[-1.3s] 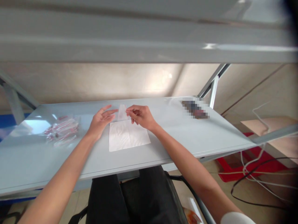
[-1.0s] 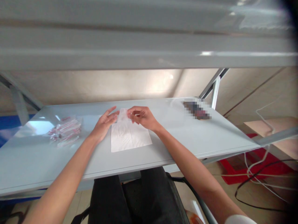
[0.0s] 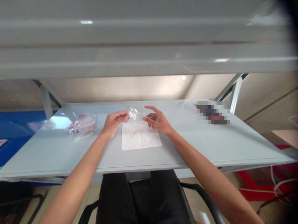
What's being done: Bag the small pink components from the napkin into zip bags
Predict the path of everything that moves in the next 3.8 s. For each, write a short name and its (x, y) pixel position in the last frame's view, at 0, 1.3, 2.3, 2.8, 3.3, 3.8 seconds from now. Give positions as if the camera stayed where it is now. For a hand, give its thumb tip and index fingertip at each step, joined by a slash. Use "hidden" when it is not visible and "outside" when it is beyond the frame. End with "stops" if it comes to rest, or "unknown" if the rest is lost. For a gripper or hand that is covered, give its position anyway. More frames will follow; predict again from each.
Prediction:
small clear zip bag: (136, 116) (136, 120) (137, 125) (143, 125) (142, 124) (154, 121)
left hand: (130, 117)/(129, 113) (132, 118)/(130, 114) (128, 144)/(129, 136) (131, 193)/(139, 186) (134, 194)/(142, 189) (137, 149)/(137, 144)
right hand: (144, 119)/(144, 111) (138, 129)/(138, 125) (141, 126)/(141, 127) (145, 124)/(147, 121) (149, 124)/(147, 125) (162, 120)/(162, 122)

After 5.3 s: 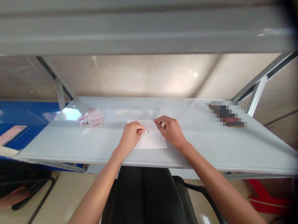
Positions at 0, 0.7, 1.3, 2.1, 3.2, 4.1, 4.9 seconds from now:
small clear zip bag: (158, 116) (172, 119) (180, 117) (183, 117) stops
small clear zip bag: hidden hidden hidden hidden (142, 117) (140, 111) (143, 118)
left hand: (143, 130)/(148, 134) (142, 128)/(146, 130) (92, 124)/(92, 121) unknown
right hand: (158, 123)/(153, 123) (176, 125)/(172, 125) (188, 126)/(182, 125) (142, 118)/(143, 121) (146, 113)/(146, 116) (149, 111)/(147, 113) (149, 123)/(150, 123)

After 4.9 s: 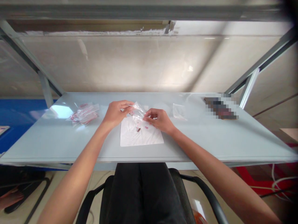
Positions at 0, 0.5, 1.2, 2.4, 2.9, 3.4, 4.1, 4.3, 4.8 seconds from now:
small clear zip bag: (138, 114) (140, 115) (157, 102) (180, 113) stops
small clear zip bag: hidden hidden hidden (122, 109) (126, 111) (125, 113) (125, 108) (126, 110) (128, 112)
left hand: (135, 108)/(135, 106) (135, 111)/(133, 104) (111, 115)/(113, 112) (124, 107)/(120, 107) (127, 108)/(126, 109) (126, 111)/(124, 110) (124, 113)/(125, 111) (124, 110)/(124, 107) (124, 110)/(124, 107)
right hand: (144, 119)/(146, 119) (144, 121)/(145, 122) (161, 110)/(163, 110) (121, 114)/(124, 114) (127, 113)/(130, 115) (128, 112)/(128, 114) (130, 109)/(129, 107) (130, 109)/(127, 106) (139, 111)/(135, 104)

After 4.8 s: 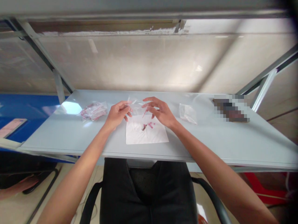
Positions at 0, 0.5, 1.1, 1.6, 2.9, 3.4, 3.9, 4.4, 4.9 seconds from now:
small clear zip bag: (136, 109) (140, 111) (144, 112) (144, 112) (188, 112) stops
small clear zip bag: hidden hidden hidden hidden hidden (99, 105) (116, 107) (130, 110) (135, 110)
left hand: (132, 108)/(132, 105) (137, 107)/(135, 106) (140, 114)/(139, 106) (141, 119)/(141, 115) (99, 108)/(101, 106) (98, 106)/(98, 105) (116, 107)/(115, 106) (131, 110)/(131, 112) (135, 108)/(136, 108)
right hand: (147, 108)/(143, 102) (147, 117)/(147, 116) (147, 118)/(148, 120) (148, 118)/(149, 119) (197, 113)/(208, 103) (164, 107)/(159, 105) (121, 112)/(119, 112) (133, 113)/(130, 118) (138, 108)/(130, 103)

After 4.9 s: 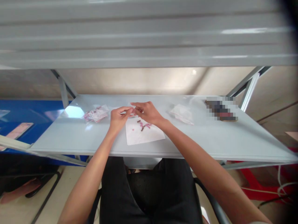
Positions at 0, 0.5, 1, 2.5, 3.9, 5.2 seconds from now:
small clear zip bag: (133, 112) (140, 111) (139, 110) (140, 110) (135, 116) (141, 113)
left hand: (133, 110)/(134, 110) (140, 109)/(141, 110) (139, 110)/(140, 110) (138, 111)/(139, 112) (132, 113)/(131, 109) (132, 117)/(133, 114)
right hand: (136, 111)/(129, 107) (141, 110)/(136, 98) (140, 112)/(135, 99) (140, 108)/(141, 114) (143, 117)/(142, 113) (148, 117)/(148, 118)

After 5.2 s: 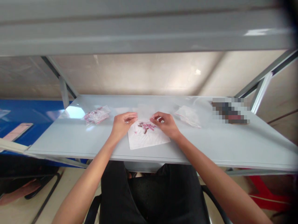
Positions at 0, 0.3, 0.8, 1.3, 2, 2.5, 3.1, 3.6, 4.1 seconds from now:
small clear zip bag: (144, 114) (182, 112) (184, 114) stops
small clear zip bag: hidden hidden (101, 110) (129, 111) (130, 112) (131, 110) (132, 107) (137, 116) (144, 114)
left hand: (135, 118)/(136, 115) (105, 115)/(107, 113) (106, 117)/(108, 118) (129, 108)/(128, 110) (131, 111)/(127, 110) (128, 114)/(129, 110) (126, 109)/(123, 105) (132, 111)/(132, 113) (138, 111)/(137, 107)
right hand: (152, 119)/(152, 120) (186, 111)/(187, 108) (167, 154)/(161, 153) (126, 106)/(130, 112) (133, 112)/(132, 115) (137, 110)/(136, 113) (136, 105)/(135, 106) (145, 117)/(144, 114) (149, 120)/(150, 121)

